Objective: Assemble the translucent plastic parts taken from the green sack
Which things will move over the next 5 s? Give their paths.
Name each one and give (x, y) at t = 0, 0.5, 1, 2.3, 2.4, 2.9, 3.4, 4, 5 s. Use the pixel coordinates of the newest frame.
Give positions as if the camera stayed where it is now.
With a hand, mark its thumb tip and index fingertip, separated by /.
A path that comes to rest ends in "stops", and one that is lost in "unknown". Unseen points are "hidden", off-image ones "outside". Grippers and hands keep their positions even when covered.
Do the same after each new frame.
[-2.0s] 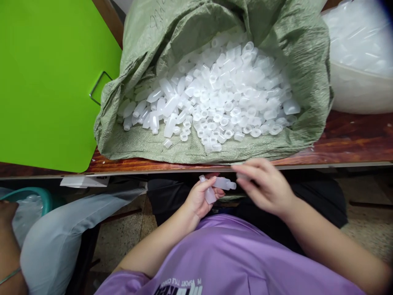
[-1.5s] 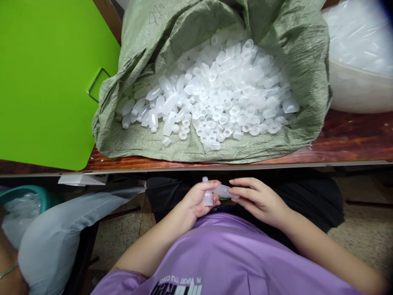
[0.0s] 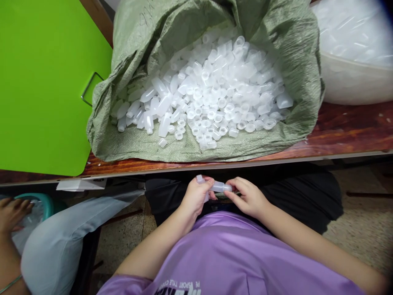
handful of translucent plastic bottles: (212, 185) (213, 175) (217, 187) (217, 204) (218, 205) (223, 203) (220, 201) hidden hidden
translucent plastic cap: (233, 132) (233, 132) (235, 133) (230, 202) (234, 203) (236, 199) (227, 198) hidden hidden
left hand: (215, 180)/(211, 181) (226, 180)/(224, 177) (222, 195)/(222, 188) (226, 189)/(221, 216) (228, 190)/(224, 215) (228, 184)/(225, 211) (225, 185)/(219, 204) (226, 196)/(221, 182) (142, 118)/(132, 110)
right hand: (226, 194)/(225, 190) (240, 184)/(236, 179) (234, 139)/(234, 124) (241, 210)/(231, 208) (237, 209)/(231, 206) (237, 195)/(233, 197) (225, 196)/(226, 198) (266, 130)/(270, 119) (264, 135)/(271, 127)

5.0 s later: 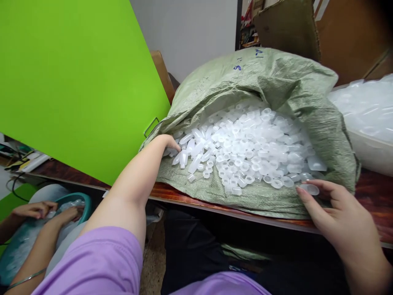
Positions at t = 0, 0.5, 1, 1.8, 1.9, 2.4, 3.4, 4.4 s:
handful of translucent plastic bottles: (171, 152) (170, 156) (174, 159) (193, 158) (213, 179) (228, 207) (224, 214) (235, 234)
translucent plastic cap: (309, 189) (310, 189) (309, 189) (297, 199) (270, 203) (254, 210) (257, 227) hidden
left hand: (180, 152)/(174, 144) (181, 155)/(174, 148) (181, 158)/(181, 153) (199, 152)/(196, 148) (211, 166)/(211, 165) (230, 194)/(231, 193) (235, 214)/(221, 205) (246, 244)/(243, 233)
right hand: (298, 193)/(307, 186) (298, 193)/(308, 185) (298, 193)/(307, 186) (287, 203)/(293, 187) (270, 210)/(268, 193) (266, 228)/(255, 215) (252, 237)/(252, 225) (283, 242)/(278, 228)

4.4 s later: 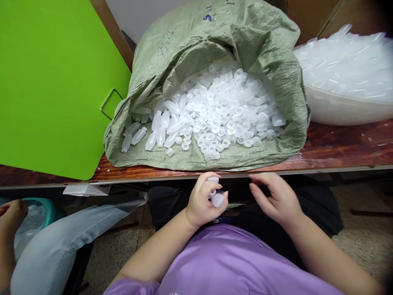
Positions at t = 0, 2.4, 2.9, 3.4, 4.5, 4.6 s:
handful of translucent plastic bottles: (215, 193) hidden hidden (231, 193) (212, 197) (214, 196)
translucent plastic cap: hidden hidden hidden hidden (228, 197) (235, 204)
right hand: (252, 187)/(248, 178) outside outside outside (238, 206)/(222, 192) (236, 211)/(227, 199)

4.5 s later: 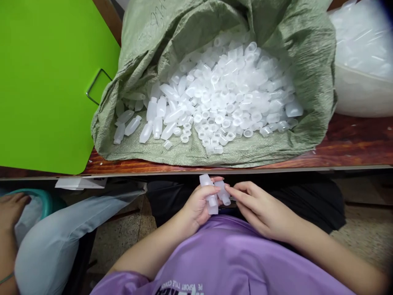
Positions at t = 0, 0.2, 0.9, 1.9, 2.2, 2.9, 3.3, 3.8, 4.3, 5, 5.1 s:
handful of translucent plastic bottles: (213, 193) (215, 193) (214, 190) (212, 189) (213, 198) (209, 191) (222, 206) (230, 217) (223, 202) (226, 195) (226, 195)
translucent plastic cap: (231, 195) (238, 201) (237, 192) (228, 195) (225, 206) hidden hidden hidden hidden hidden hidden
translucent plastic cap: hidden hidden hidden hidden hidden (265, 131) (267, 130) (271, 127) (283, 134) (254, 196) (254, 196)
left hand: (219, 190)/(220, 180) (223, 188)/(219, 180) (226, 190)/(218, 183) (220, 189)/(214, 185) (222, 194)/(217, 191) (215, 185)/(213, 179) (228, 212)/(235, 192) (239, 221)/(242, 209) (237, 212)/(234, 196) (239, 205)/(233, 194) (239, 206)/(233, 195)
right hand: (242, 205)/(225, 190) (238, 209)/(229, 197) (238, 198)/(232, 189) (228, 201)/(228, 195) (224, 210)/(230, 215) (241, 192)/(236, 189) (265, 136)/(272, 124) (271, 133)/(271, 122) (277, 141)/(280, 126) (242, 196)/(242, 197) (242, 197)/(242, 197)

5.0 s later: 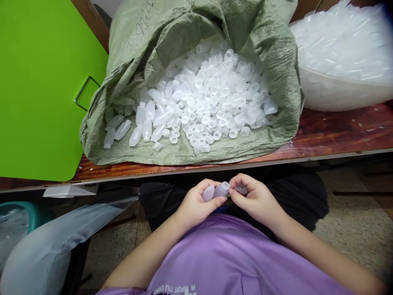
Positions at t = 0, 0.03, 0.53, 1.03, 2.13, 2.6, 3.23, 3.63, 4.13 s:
handful of translucent plastic bottles: (215, 191) (215, 191) (211, 194) (217, 191) (210, 192) (209, 191) (208, 181) (201, 185) (207, 183)
translucent plastic cap: (241, 189) (241, 189) (265, 170) (292, 149) (225, 193) (225, 194) hidden hidden hidden
translucent plastic cap: hidden hidden hidden hidden (243, 132) (243, 132) (243, 132) (243, 132) (219, 189)
left hand: (226, 199)/(222, 189) (227, 199)/(222, 190) (215, 190)/(222, 196) (227, 197)/(225, 186) (215, 196)/(216, 187) (218, 198)/(217, 191) (215, 184)/(213, 178) (214, 185)/(211, 192) (207, 173)/(222, 188)
right hand: (229, 190)/(230, 191) (229, 191)/(230, 192) (243, 197)/(239, 199) (292, 159)/(300, 137) (229, 194)/(225, 195) (224, 199)/(223, 194) (252, 153)/(251, 154) (239, 134)/(245, 132) (228, 203)/(217, 198)

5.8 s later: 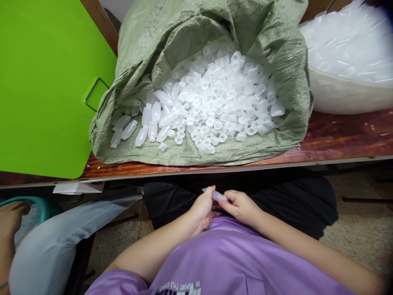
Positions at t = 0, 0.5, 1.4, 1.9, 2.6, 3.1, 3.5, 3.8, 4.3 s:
handful of translucent plastic bottles: (127, 134) (127, 134) (133, 123) (138, 129) (136, 149) (192, 167) (215, 217) (222, 209) (218, 194)
translucent plastic cap: hidden (210, 149) (214, 151) (218, 153) (225, 152) (215, 174) (225, 207) (232, 201) (229, 192)
left hand: (214, 186)/(220, 197) (217, 174)/(224, 180) (141, 124)/(126, 117) (147, 133)/(132, 125) (141, 155)/(133, 141) (197, 176)/(197, 166) (212, 234)/(225, 213) (217, 223)/(225, 206) (215, 204)/(220, 192)
right hand: (219, 201)/(227, 208) (227, 185)/(228, 196) (210, 155)/(215, 150) (212, 158)/(215, 151) (219, 157)/(218, 147) (213, 183)/(205, 174) (242, 226)/(221, 225) (233, 202)/(234, 208) (229, 194)/(226, 192)

